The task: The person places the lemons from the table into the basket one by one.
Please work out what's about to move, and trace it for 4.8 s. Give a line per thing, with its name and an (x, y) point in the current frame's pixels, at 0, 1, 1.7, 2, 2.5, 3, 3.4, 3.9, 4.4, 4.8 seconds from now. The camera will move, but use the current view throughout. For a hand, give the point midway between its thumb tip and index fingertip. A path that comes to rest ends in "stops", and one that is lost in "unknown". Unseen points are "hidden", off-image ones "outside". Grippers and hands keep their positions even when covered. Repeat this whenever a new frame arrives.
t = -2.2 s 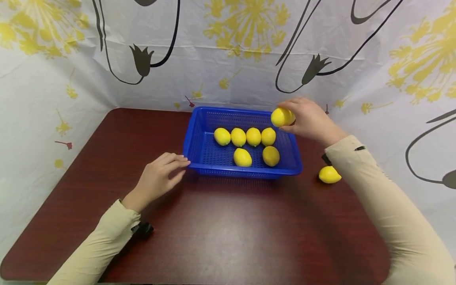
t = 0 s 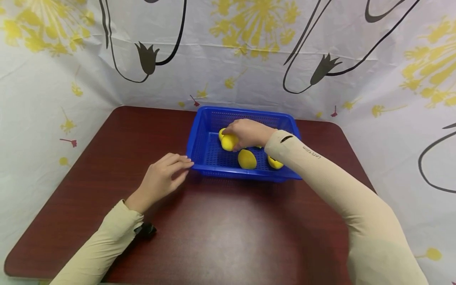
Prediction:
yellow lemon: (230, 142) (228, 151) (228, 155) (228, 156) (228, 157) (228, 157) (230, 156) stops
right hand: (231, 143) (229, 152) (231, 156) (231, 157) (231, 158) (231, 158) (230, 156) (232, 144) (237, 135) (252, 134)

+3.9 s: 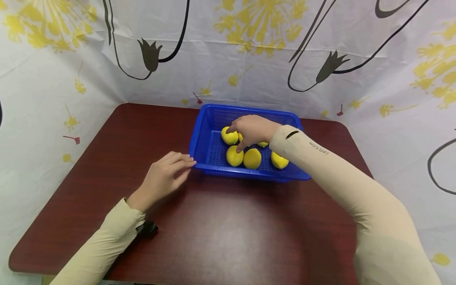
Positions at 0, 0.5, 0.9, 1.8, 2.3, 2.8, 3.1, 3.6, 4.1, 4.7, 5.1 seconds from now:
right hand: (235, 143) (240, 134) (255, 133) (302, 133) (326, 141) (338, 158) (340, 169) (338, 179) stops

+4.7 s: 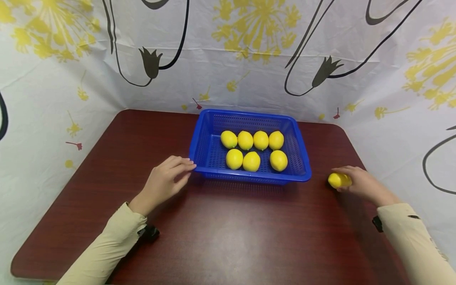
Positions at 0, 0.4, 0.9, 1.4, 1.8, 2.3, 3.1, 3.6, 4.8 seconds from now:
yellow lemon: (339, 180) (339, 180) (340, 180) (340, 180) (342, 177) (343, 171) (335, 157) (330, 149) (314, 142)
right hand: (338, 180) (339, 180) (339, 180) (339, 179) (341, 176) (343, 170) (336, 156) (329, 150) (313, 143)

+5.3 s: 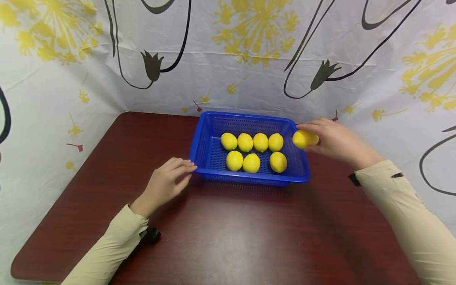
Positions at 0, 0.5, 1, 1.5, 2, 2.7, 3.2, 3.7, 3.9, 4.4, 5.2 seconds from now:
yellow lemon: (305, 139) (296, 136) (284, 133) (275, 131) (267, 130) (250, 131) (237, 132) (227, 136) (224, 138) (220, 143) (216, 149)
right hand: (305, 139) (296, 136) (284, 135) (275, 133) (266, 132) (251, 133) (238, 134) (228, 138) (225, 140) (222, 145) (219, 152)

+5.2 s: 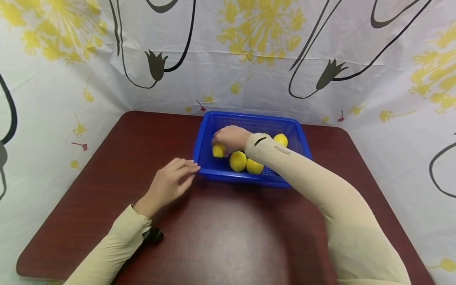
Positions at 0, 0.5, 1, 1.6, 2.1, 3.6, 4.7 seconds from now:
right hand: (223, 152) (222, 153) (221, 154) (221, 155) (221, 155) (230, 146) unknown

